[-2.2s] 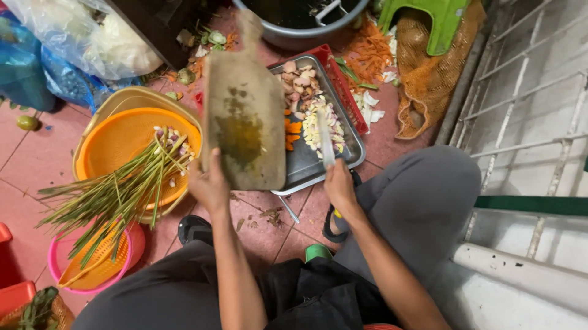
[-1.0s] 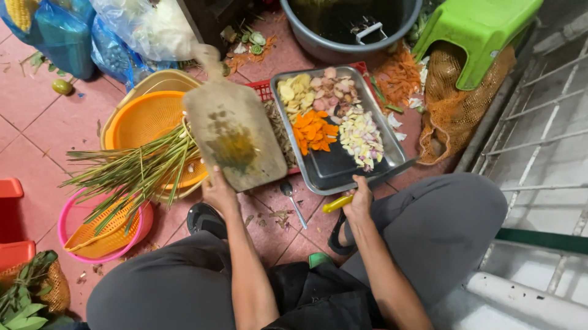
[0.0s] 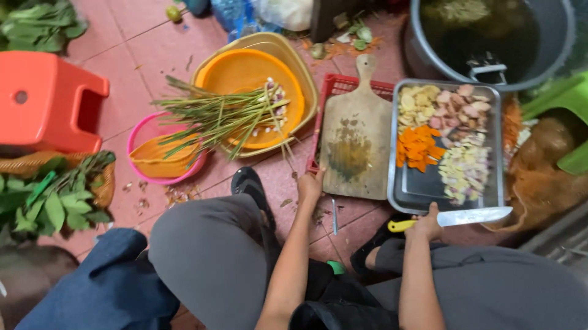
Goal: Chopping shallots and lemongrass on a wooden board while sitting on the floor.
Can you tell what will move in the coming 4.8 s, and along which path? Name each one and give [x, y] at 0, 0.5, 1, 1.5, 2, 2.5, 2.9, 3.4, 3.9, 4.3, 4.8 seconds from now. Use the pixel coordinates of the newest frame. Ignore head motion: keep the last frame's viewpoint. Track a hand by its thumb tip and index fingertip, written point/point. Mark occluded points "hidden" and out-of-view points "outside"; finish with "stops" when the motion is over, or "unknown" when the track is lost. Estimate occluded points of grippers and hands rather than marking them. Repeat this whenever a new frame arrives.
yellow-handled knife: [450, 218] [445, 206] [383, 182] [369, 158] [367, 154] [348, 135] [337, 155] [317, 158] [326, 159] [318, 154] [318, 146]
lemongrass stalk: hidden hidden hidden [328, 170] [333, 170] [313, 158] [312, 146] [315, 174] [316, 170] [322, 166] [321, 166]
left hand: [324, 167]/[320, 184] [265, 107]/[261, 114] [257, 101]/[257, 103] [331, 163]/[330, 161] [335, 172]/[337, 173] [315, 150]/[319, 155] [304, 146]/[306, 150] [316, 165]/[319, 167] [312, 167]/[317, 166] [313, 168]/[315, 166] [321, 167]/[317, 164]
right hand: [436, 202]/[430, 209] [430, 199]/[434, 202] [377, 185]/[377, 187] [367, 172]/[375, 160] [357, 168]/[371, 153] [327, 149]/[330, 151] [331, 157]/[338, 135] [327, 172]/[330, 155] [331, 168]/[330, 148] [328, 170]/[333, 158] [322, 166]/[333, 160]

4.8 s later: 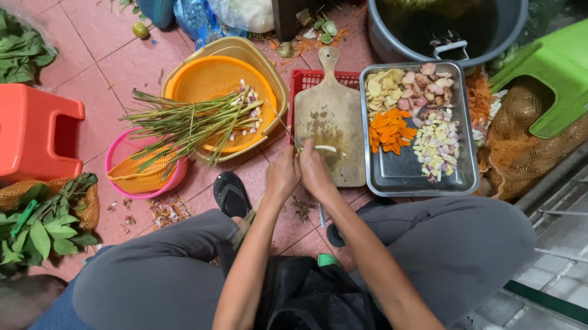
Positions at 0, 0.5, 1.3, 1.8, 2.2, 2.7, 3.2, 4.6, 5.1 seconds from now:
yellow-handled knife: [291, 135] [292, 129] [280, 128] [292, 126] [319, 124] [334, 136] [334, 167] [332, 175] [333, 188]
lemongrass stalk: [297, 154] [295, 144] [284, 142] [291, 136] [293, 135] [297, 146] [300, 159] [306, 158] [274, 160]
left hand: [297, 155]/[293, 152] [293, 144]/[288, 141] [282, 143]/[279, 142] [288, 136]/[286, 134] [298, 138]/[296, 134] [299, 145]/[302, 147] [302, 158]/[301, 157] [313, 155]/[314, 149] [275, 142]/[276, 138]
right hand: [298, 154]/[308, 147] [298, 145]/[306, 141] [296, 128]/[285, 144] [294, 138]/[302, 132] [310, 131]/[309, 131] [334, 138]/[336, 130] [342, 192]/[340, 162] [346, 214]/[341, 178] [334, 204]/[335, 185]

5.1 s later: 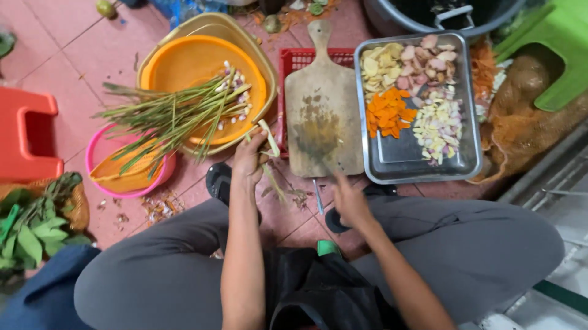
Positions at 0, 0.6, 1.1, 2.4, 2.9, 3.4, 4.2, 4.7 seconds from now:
yellow-handled knife: [331, 176] [323, 137] [369, 129] [146, 26] [98, 77] outside outside [69, 32]
small orange basket: [127, 170] [127, 170] [127, 170] [127, 170] [127, 170] [83, 169] [15, 124] [63, 56]
lemongrass stalk: [266, 151] [280, 154] [239, 151] [8, 116] [38, 91] [64, 16] outside outside
pale curved lemongrass piece: [269, 138] [307, 135] [356, 122] hidden hidden [268, 144] stops
left hand: [266, 132]/[267, 128] [299, 150]/[300, 146] [247, 128]/[255, 132] [16, 62]/[48, 84] [76, 77]/[77, 70] [80, 199]/[64, 204] [65, 148]/[46, 162] [141, 168]/[144, 172]
right hand: [332, 193]/[333, 173] [307, 154]/[311, 156] [352, 135]/[357, 140] [149, 54]/[169, 49] [110, 96]/[128, 102] [140, 24]/[155, 33] outside [55, 41]/[63, 51]

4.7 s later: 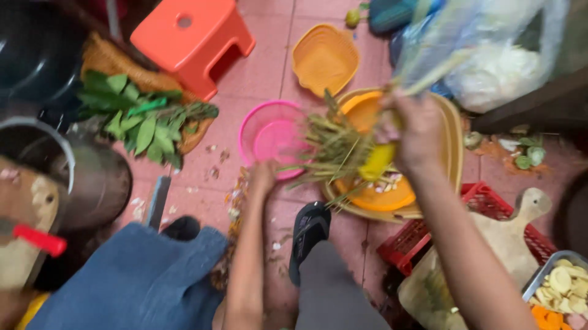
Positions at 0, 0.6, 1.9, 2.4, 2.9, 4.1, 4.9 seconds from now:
yellow-handled knife: [412, 96] [275, 162] [320, 104] [265, 172] [511, 166] [473, 274] [468, 258]
round pink basket: [276, 139] [278, 176] stops
lemongrass stalk: [418, 82] [263, 171] [247, 201] [251, 178] [261, 178] stops
left hand: [278, 161]/[274, 162] [265, 175]/[263, 171] [231, 189]/[233, 188] [254, 189]/[251, 186] [389, 155]/[386, 153] [447, 234]/[446, 228] [443, 239]/[443, 235]
right hand: [395, 94]/[385, 99] [271, 171]/[272, 172] [306, 124]/[306, 127] [271, 188]/[274, 172] [509, 189]/[518, 179] [469, 318]/[486, 285] [469, 307]/[478, 268]

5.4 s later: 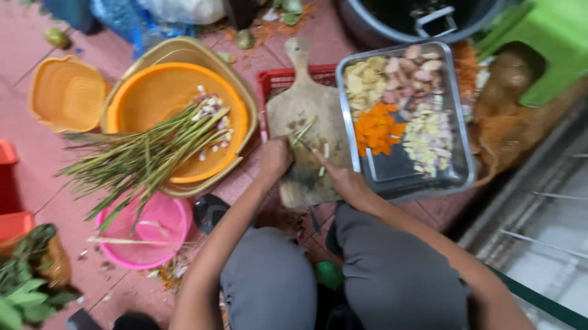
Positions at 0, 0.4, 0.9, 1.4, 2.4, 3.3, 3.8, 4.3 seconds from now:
yellow-handled knife: [311, 149] [313, 154] [312, 149] [300, 113] [315, 103] [56, 261] [147, 225] [159, 225]
lemongrass stalk: [289, 142] [292, 143] [290, 140] [287, 143] [147, 255] [64, 290] [176, 263] [199, 262]
short green lemongrass piece: hidden hidden hidden [297, 132] hidden [284, 143] stops
left hand: [285, 147]/[287, 146] [289, 145]/[287, 144] [286, 145]/[283, 146] [293, 141]/[292, 142] [101, 247]/[98, 243] outside [150, 254]/[149, 248] [182, 243]/[188, 240]
right hand: [341, 178]/[320, 151] [338, 179]/[318, 152] [341, 180]/[322, 154] [304, 135]/[304, 120] [313, 117]/[323, 113] [78, 292]/[85, 269] [165, 237]/[170, 229] [182, 238]/[187, 231]

